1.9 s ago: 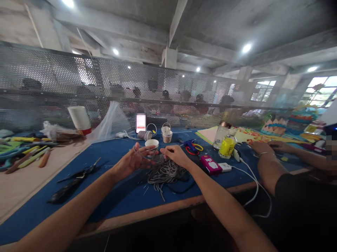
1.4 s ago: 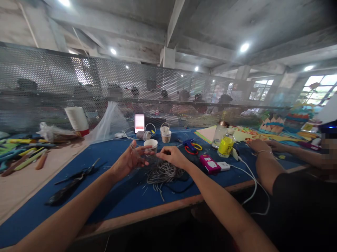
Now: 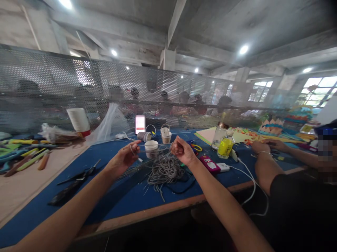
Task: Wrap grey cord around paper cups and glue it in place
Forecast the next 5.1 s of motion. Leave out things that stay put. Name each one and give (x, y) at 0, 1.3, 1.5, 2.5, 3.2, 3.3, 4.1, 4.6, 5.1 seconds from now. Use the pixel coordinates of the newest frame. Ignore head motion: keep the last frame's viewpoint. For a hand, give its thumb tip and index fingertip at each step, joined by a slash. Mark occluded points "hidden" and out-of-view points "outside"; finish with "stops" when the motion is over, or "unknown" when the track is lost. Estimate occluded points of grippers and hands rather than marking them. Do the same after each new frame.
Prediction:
cord-wrapped paper cup: (152, 149) (152, 149) (152, 149) (152, 149) (152, 149) (152, 149) (152, 144) (159, 145) (159, 147)
left hand: (136, 147)/(140, 141) (142, 150)/(147, 144) (154, 160)/(157, 156) (152, 158)/(153, 160) (153, 158)/(153, 160) (150, 154)/(151, 154) (147, 148)/(147, 146) (153, 153)/(152, 152) (154, 153)/(157, 151)
right hand: (178, 137)/(177, 147) (162, 149)/(158, 150) (155, 152)/(152, 153) (154, 156)/(155, 157) (155, 157)/(155, 157) (158, 151)/(158, 152) (166, 141)/(165, 143) (171, 140)/(169, 142) (169, 141)/(168, 141)

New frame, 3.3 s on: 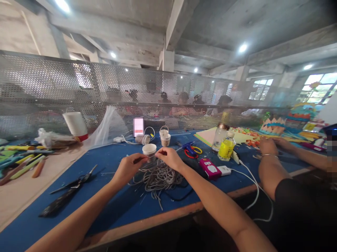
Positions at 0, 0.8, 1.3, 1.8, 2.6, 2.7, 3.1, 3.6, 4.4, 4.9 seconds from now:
cord-wrapped paper cup: (150, 152) (150, 148) (156, 149) (157, 152) (153, 160) (153, 161) stops
left hand: (148, 159)/(149, 159) (144, 152)/(145, 150) (151, 158)/(150, 156) (152, 159)/(155, 156) (149, 159)/(153, 159) (149, 159)/(153, 160) (151, 161)/(153, 162) stops
right hand: (156, 155)/(156, 156) (165, 145)/(164, 147) (169, 143)/(168, 145) (167, 144)/(166, 144) (154, 157)/(154, 156) (154, 157)/(154, 156) (153, 158)/(154, 158) stops

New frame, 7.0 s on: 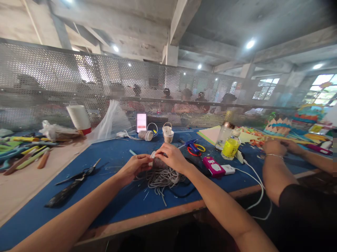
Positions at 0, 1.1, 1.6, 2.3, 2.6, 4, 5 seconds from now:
cord-wrapped paper cup: (157, 160) (157, 160) (157, 160) (154, 153) (153, 150) (152, 150) (148, 147)
blue hot glue gun: (191, 143) (191, 143) (191, 143) (191, 143) (191, 143) hidden (163, 146)
left hand: (153, 159)/(153, 159) (154, 160)/(153, 160) (154, 160)/(153, 160) (151, 155)/(152, 155) (148, 152)/(148, 151) stops
right hand: (157, 156)/(156, 155) (158, 155)/(157, 154) (158, 154)/(158, 153) (160, 150)/(161, 153) (165, 146)/(165, 147) unknown

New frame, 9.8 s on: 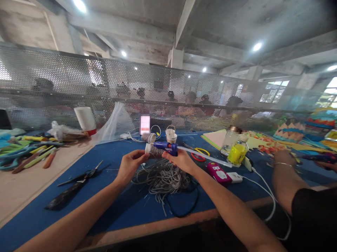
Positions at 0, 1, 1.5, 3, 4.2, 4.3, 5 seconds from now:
cord-wrapped paper cup: (154, 150) (151, 150) (153, 151) (155, 154) (161, 158) stops
blue hot glue gun: (168, 148) (195, 137) (193, 148) stops
left hand: (150, 155)/(150, 153) (146, 152)/(146, 151) (147, 154)/(147, 153) (151, 156)/(151, 155) (154, 162)/(155, 161) stops
right hand: (164, 155)/(165, 155) (196, 143)/(199, 140) (197, 150)/(199, 147) (164, 146)/(164, 148) stops

